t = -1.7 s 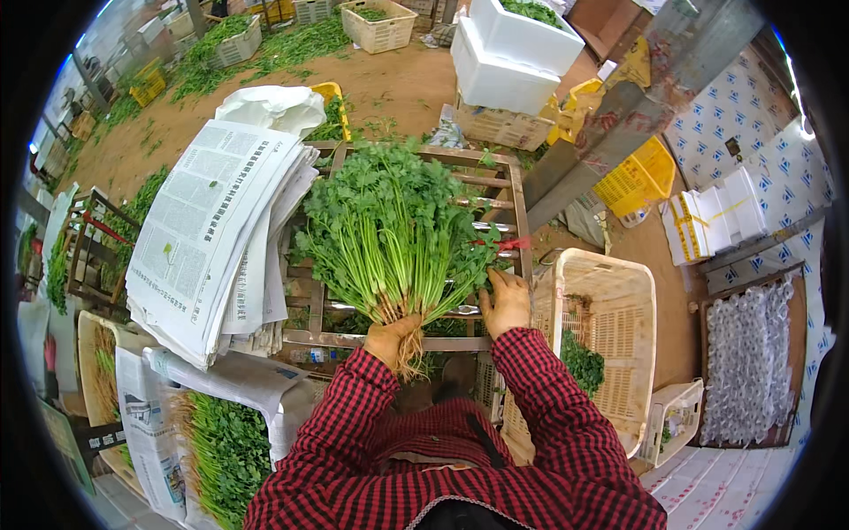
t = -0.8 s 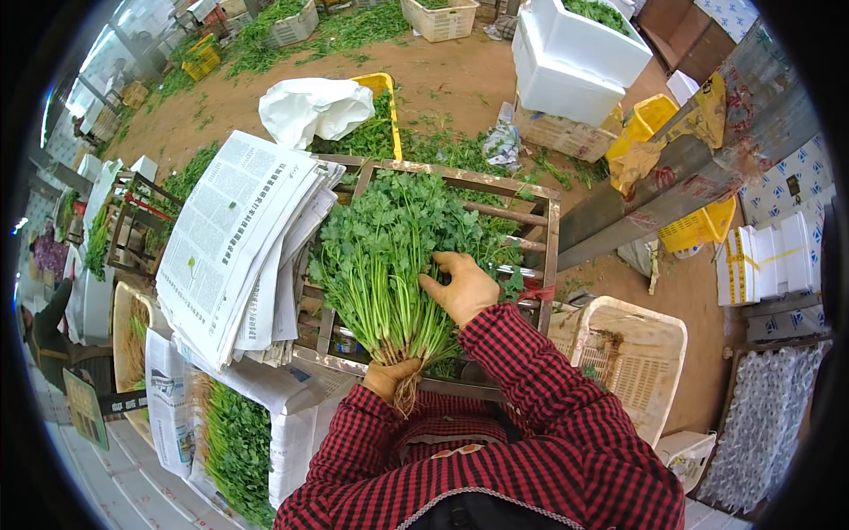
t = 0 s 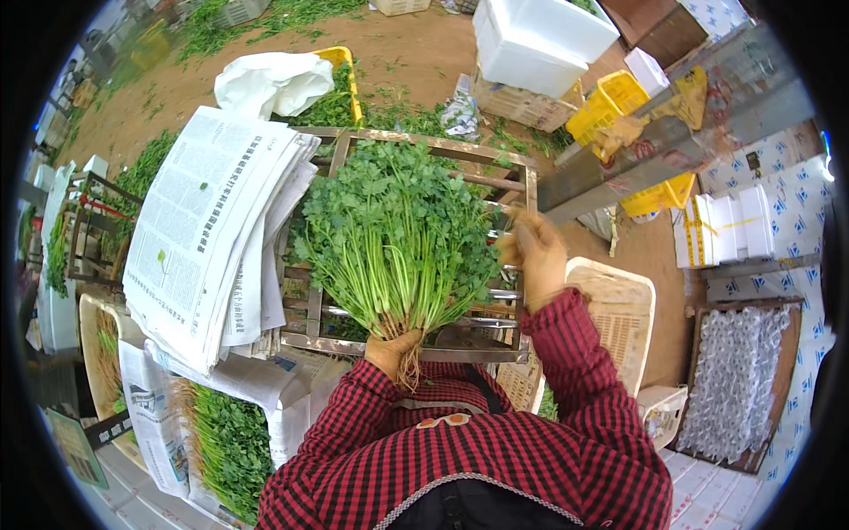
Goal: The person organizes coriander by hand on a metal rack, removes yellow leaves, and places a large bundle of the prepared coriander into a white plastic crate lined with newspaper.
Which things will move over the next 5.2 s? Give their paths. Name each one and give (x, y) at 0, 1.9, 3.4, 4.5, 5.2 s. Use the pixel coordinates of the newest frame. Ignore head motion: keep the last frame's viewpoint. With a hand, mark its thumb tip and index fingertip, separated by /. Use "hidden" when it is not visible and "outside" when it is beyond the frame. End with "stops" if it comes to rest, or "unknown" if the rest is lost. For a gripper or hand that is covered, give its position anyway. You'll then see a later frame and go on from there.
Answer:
left hand: (417, 329)/(414, 321) (427, 319)/(426, 297) (420, 318)/(418, 312) stops
right hand: (514, 226)/(511, 213) (408, 316)/(401, 303) (381, 229)/(380, 231) (382, 176)/(390, 156) (360, 254)/(367, 247)

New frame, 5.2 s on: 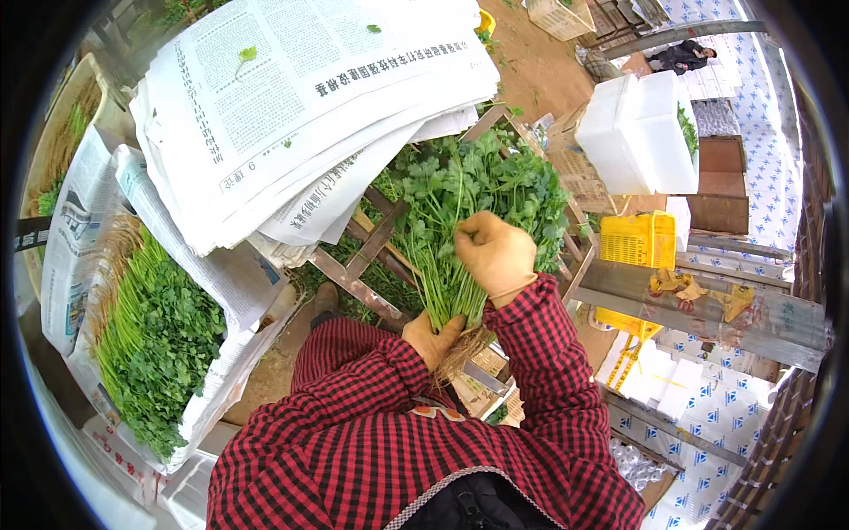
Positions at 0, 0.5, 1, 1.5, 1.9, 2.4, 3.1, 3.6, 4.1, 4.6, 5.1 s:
large bunch of coriander with roots: (462, 232) (459, 238) (468, 241) (471, 241) (461, 227) (456, 234) (474, 243) (500, 256) (495, 248) (524, 256) (505, 252)
left hand: (460, 320)/(445, 307) (460, 319)/(446, 307) (460, 322)/(444, 308) (456, 322)/(440, 311) (455, 322)/(439, 311) (452, 323)/(435, 313) (433, 311)/(420, 308) (453, 323)/(455, 305) (433, 340)/(420, 332) (465, 266)/(487, 240) (420, 255)/(449, 234)
right hand: (462, 228)/(469, 225) (478, 215)/(481, 197) (569, 137)/(556, 142) (555, 140)/(564, 130) (440, 228)/(466, 210) (474, 130)/(491, 153) (574, 286)/(560, 286) (491, 315)/(495, 290) (513, 334)/(520, 311) (444, 337)/(451, 305) (477, 295)/(487, 278)

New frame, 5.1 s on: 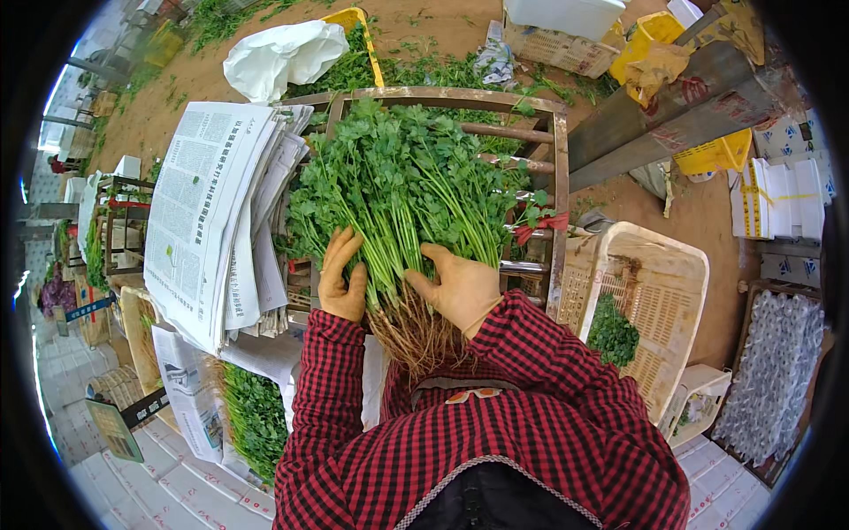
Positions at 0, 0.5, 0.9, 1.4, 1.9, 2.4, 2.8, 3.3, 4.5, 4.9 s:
large bunch of coriander with roots: (405, 219) (388, 221) (394, 227) (373, 238) (369, 231) (374, 230) (378, 235) (373, 234) (386, 223) (384, 228)
left hand: (357, 269)/(359, 239) (354, 272)/(352, 242) (351, 272)/(346, 239) (346, 287)/(312, 250) (344, 286)/(313, 252) (379, 293)/(324, 249) (375, 288)/(328, 247) (339, 296)/(293, 274) (386, 306)/(386, 292) (385, 311)/(380, 284)
right hand: (414, 272)/(430, 246) (428, 265)/(428, 264) (394, 312)/(397, 275) (396, 320)/(408, 287) (379, 281)/(383, 270) (417, 348)/(420, 347) (415, 317)/(424, 293) (409, 279)/(421, 277) (431, 278)/(441, 278) (406, 324)/(415, 318)

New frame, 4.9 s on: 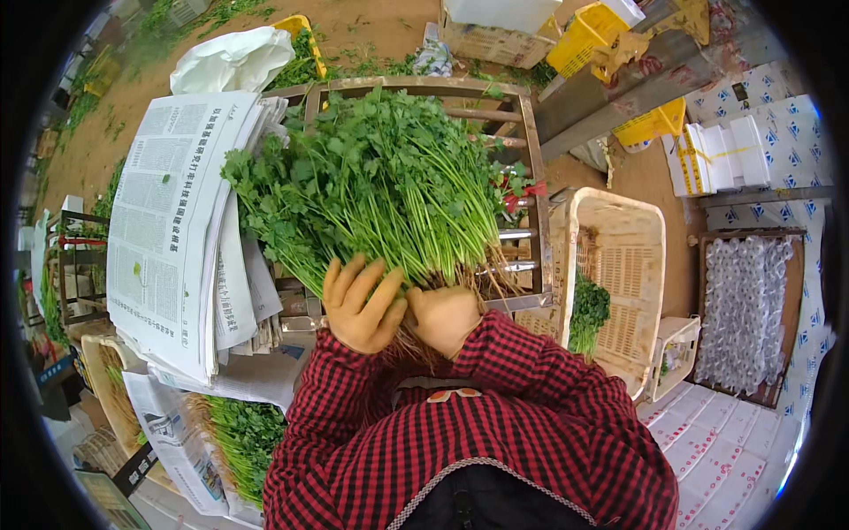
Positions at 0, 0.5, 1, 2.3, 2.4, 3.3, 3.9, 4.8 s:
left hand: (396, 294)/(386, 266) (395, 276)/(386, 244) (415, 255)/(419, 231) (446, 237)/(455, 211) (434, 236)/(443, 210) (414, 233)/(435, 219) (412, 261)/(434, 241) (425, 254)/(431, 218)
right hand: (410, 309)/(418, 302) (428, 293)/(439, 281) (433, 294)/(444, 292) (434, 292)/(437, 270) (467, 272)/(470, 255) (453, 273)/(461, 257) (492, 248)/(496, 250) (541, 117)/(535, 114)

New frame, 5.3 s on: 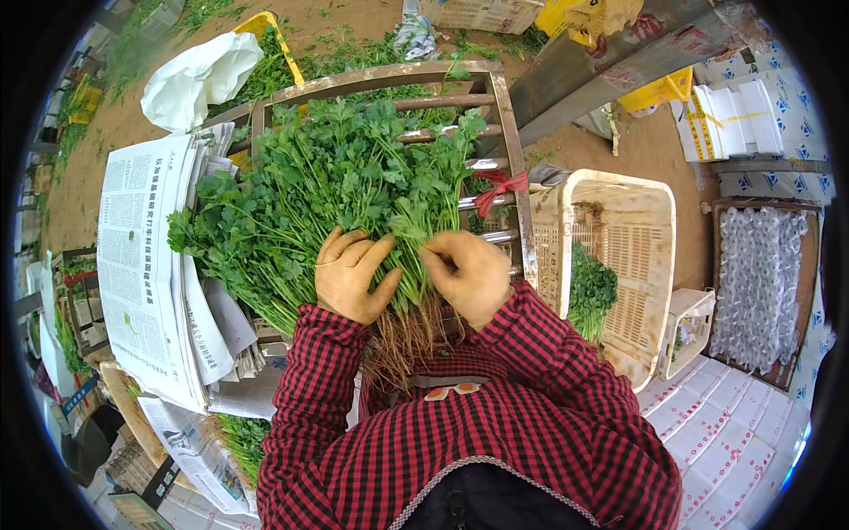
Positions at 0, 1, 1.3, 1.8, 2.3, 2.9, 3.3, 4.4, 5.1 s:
large bunch of coriander with roots: (338, 223) (338, 223) (338, 223) (338, 223) (338, 223) (338, 223) (338, 223) (334, 240) (323, 250)
left hand: (395, 272)/(391, 237) (405, 265)/(409, 235) (415, 264)/(426, 220) (403, 256)/(404, 229) (402, 256)/(401, 232) (433, 232)/(448, 211) (429, 231)/(441, 211) (300, 337)/(293, 277) (342, 317)/(272, 235)
right hand: (422, 255)/(432, 242) (505, 201)/(496, 181) (439, 230)/(447, 215) (466, 243)/(464, 242) (453, 241)/(452, 243) (477, 349)/(474, 354) (485, 237)/(488, 197) (436, 242)/(371, 243) (385, 295)/(329, 214)

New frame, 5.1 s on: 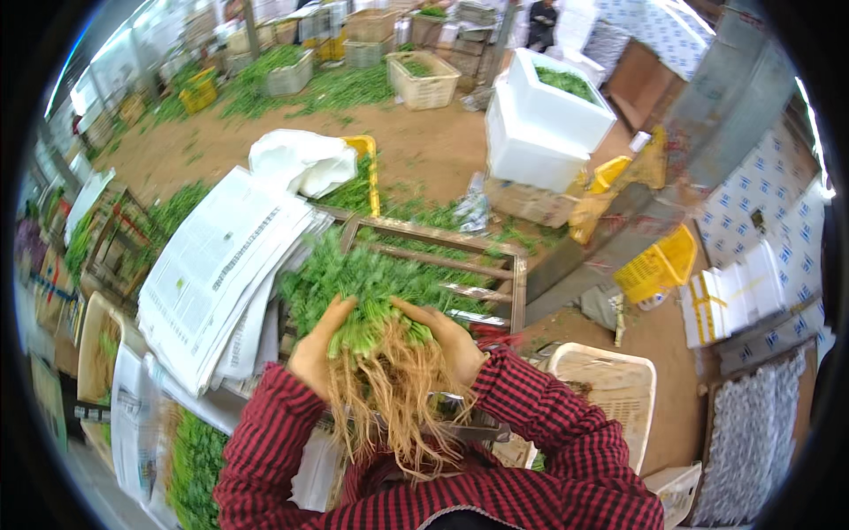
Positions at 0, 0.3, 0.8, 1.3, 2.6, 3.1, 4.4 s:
large bunch of coriander with roots: (378, 325) (414, 349) (403, 364) (401, 367) (398, 358) stops
left hand: (366, 377)/(352, 299) (383, 332)/(358, 290) (369, 355)/(345, 326) (369, 368)/(353, 324) (380, 397)/(384, 351) (422, 410)/(429, 368) (455, 413)/(463, 377)
right hand: (405, 372)/(395, 303) (440, 339)/(436, 317) (447, 350)/(465, 329) (399, 276)/(399, 263) (413, 218)/(426, 206) (441, 304)/(444, 302) (445, 333)/(459, 314)

